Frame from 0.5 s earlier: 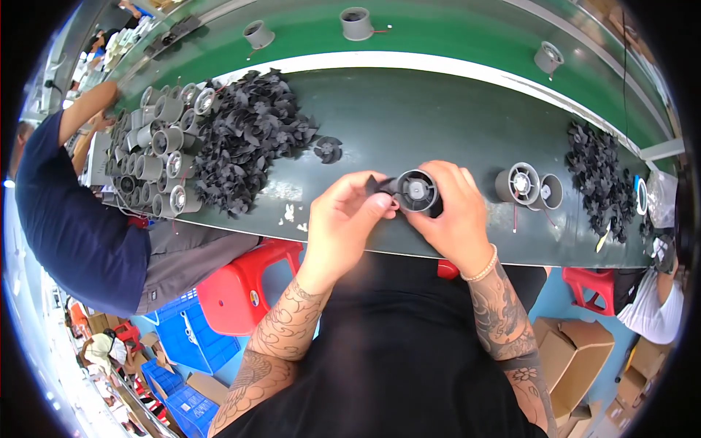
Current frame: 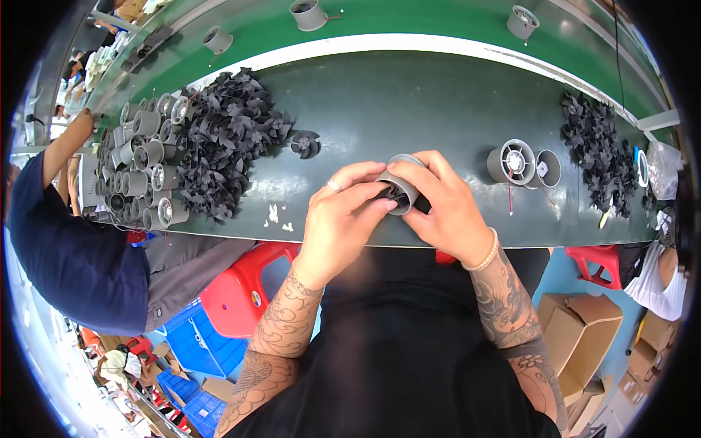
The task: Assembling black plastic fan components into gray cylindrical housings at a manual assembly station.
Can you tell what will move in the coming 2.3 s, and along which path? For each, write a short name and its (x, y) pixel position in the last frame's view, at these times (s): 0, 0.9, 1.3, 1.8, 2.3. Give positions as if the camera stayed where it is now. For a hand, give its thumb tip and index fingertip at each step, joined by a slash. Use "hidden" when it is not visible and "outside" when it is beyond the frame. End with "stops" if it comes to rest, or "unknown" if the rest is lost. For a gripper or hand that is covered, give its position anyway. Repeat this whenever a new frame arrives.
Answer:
gray cylindrical housing: (401, 186) (401, 183) (368, 26) (343, 1) (343, 1)
black plastic fan impeller: (393, 195) (399, 180) (366, 20) outside outside
gray cylindrical housing: (522, 22) (522, 22) (522, 22) (468, 12) (412, 180)
black plastic fan impeller: (306, 143) (306, 143) (306, 143) (295, 161) (351, 183)
left hand: (387, 205)/(385, 188) (397, 179)/(372, 178) (317, 161)/(308, 141) (323, 176)/(313, 154) (333, 190)/(345, 158)
right hand: (403, 206)/(396, 167) (402, 212)/(398, 162) (375, 45)/(383, 27) (481, 29)/(467, 8) (422, 215)/(431, 148)

